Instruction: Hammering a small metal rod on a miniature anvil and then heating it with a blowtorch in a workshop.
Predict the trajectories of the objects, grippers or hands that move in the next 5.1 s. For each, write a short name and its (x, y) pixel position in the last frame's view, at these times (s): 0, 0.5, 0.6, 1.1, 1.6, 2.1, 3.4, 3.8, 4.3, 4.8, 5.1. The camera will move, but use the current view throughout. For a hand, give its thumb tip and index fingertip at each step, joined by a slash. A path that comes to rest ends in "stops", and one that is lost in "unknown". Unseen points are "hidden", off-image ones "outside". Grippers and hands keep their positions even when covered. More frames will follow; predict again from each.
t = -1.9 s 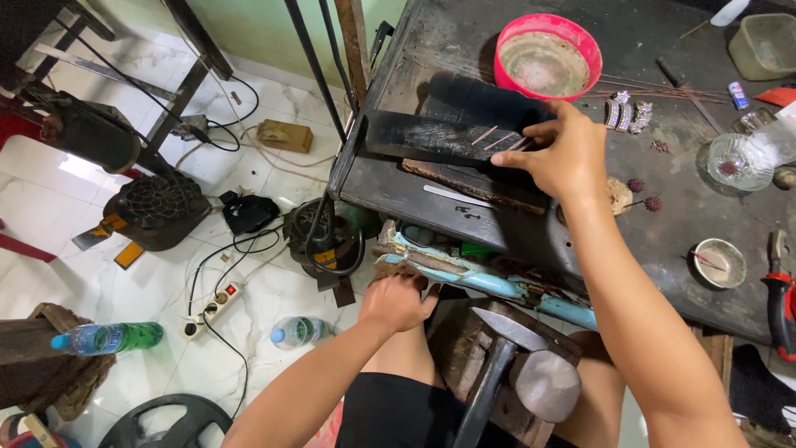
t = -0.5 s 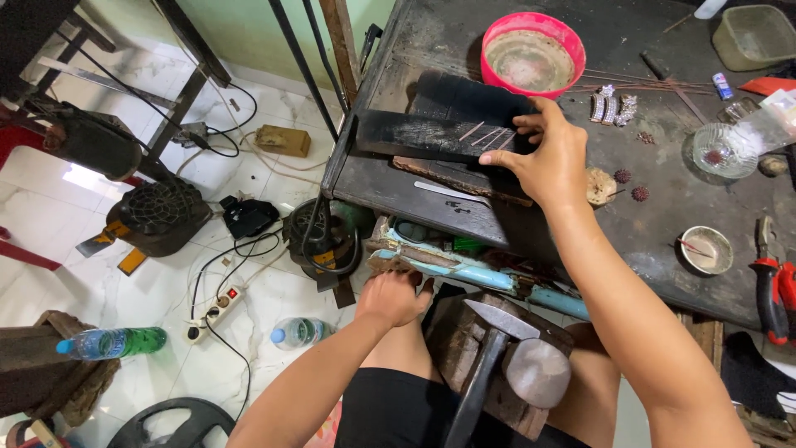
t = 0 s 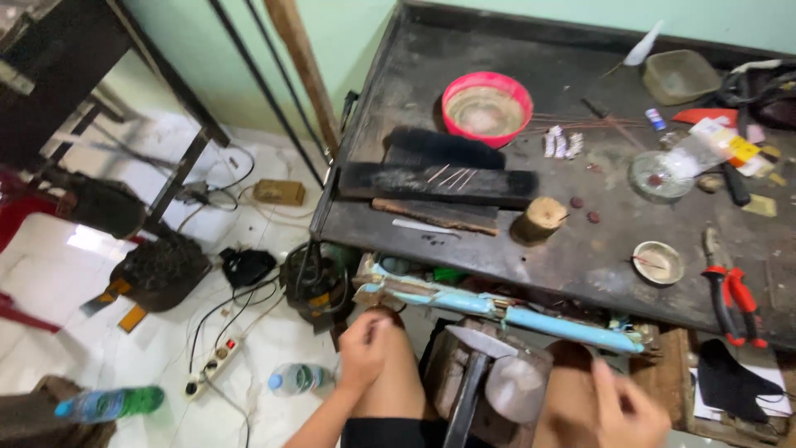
metal blowtorch with black hose: (345, 118) (345, 118) (343, 143) outside outside (612, 405) (527, 370) (522, 360) (449, 342) (440, 348) (442, 351)
green lighter: (445, 274) (445, 274) (445, 274) (445, 274) (445, 275) (445, 276) (469, 233) (436, 283) (422, 282) stops
left hand: (384, 319)/(381, 327) (311, 180)/(323, 200) (310, 185)/(318, 197) (371, 324)/(375, 315) (448, 283)/(428, 275) (444, 283)/(440, 280) (464, 210)/(484, 235) (454, 291)/(428, 270) (236, 383)/(211, 370) outside outside

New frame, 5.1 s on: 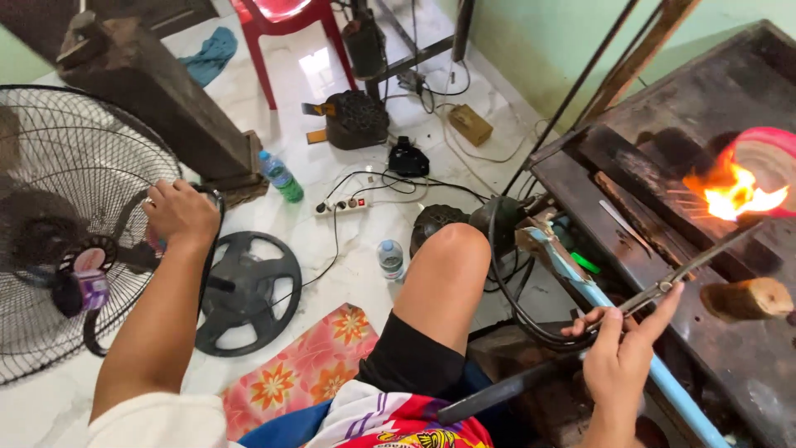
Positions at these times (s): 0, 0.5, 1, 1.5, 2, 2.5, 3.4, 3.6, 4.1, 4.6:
metal blowtorch with black hose: (665, 285) (664, 281) (657, 277) (655, 272) (651, 277) (627, 253) (614, 218) (612, 216) (610, 219) (606, 219)
black pedestal fan: (106, 255) (112, 221) (168, 244) (163, 246) (168, 240) (311, 251) stops
left hand: (204, 192)/(176, 187) (194, 163)/(160, 151) (308, 183)/(283, 172) (192, 288)/(179, 236) (221, 217)/(207, 210) (594, 280)/(598, 269) (574, 246)/(584, 221) (568, 250)/(576, 222) stops
right hand: (618, 308)/(683, 286) (621, 306)/(683, 277) (613, 308)/(672, 278) (614, 308)/(668, 275) (611, 308)/(666, 275) (587, 300)/(634, 254) (569, 254)/(590, 222) (548, 268)/(584, 232) (553, 262)/(585, 234) (548, 267)/(578, 240)

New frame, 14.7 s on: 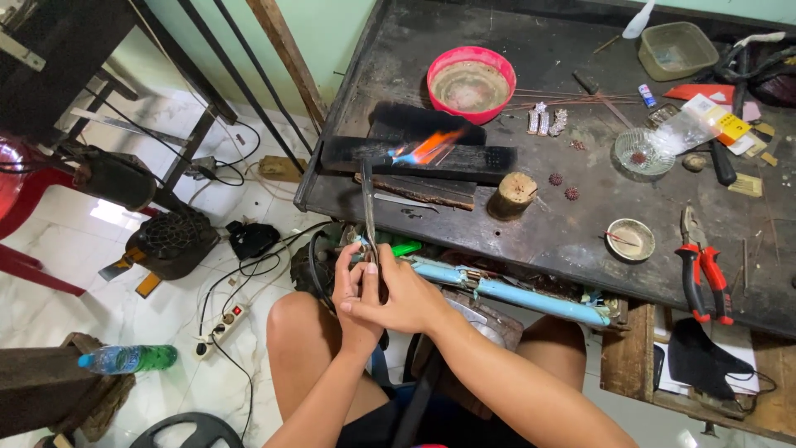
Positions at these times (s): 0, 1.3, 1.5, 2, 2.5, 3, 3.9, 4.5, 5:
right hand: (341, 306)/(373, 272) (344, 300)/(375, 273) (343, 303)/(376, 276) (351, 292)/(378, 275) (354, 286)/(381, 269) (351, 287)/(380, 268) (355, 287)/(381, 267) (350, 293)/(378, 270) (354, 287)/(381, 267)

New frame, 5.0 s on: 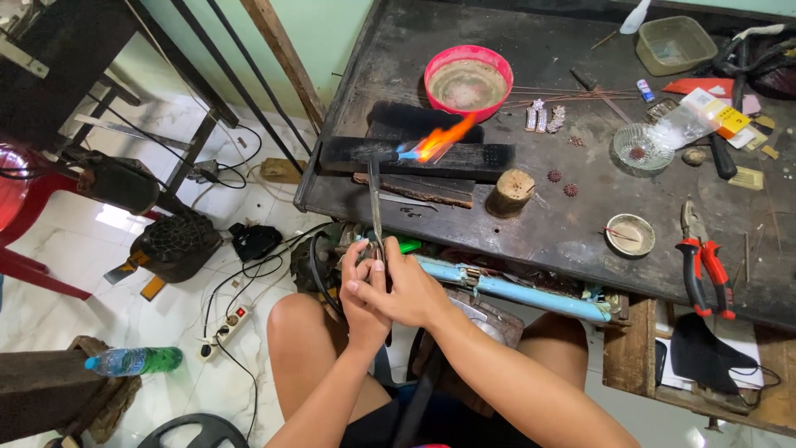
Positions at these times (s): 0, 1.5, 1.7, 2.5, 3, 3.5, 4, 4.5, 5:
metal blowtorch with black hose: (377, 221) (374, 222) (376, 222) (375, 224) (378, 223) (376, 224) (378, 224) (392, 227) (394, 226)

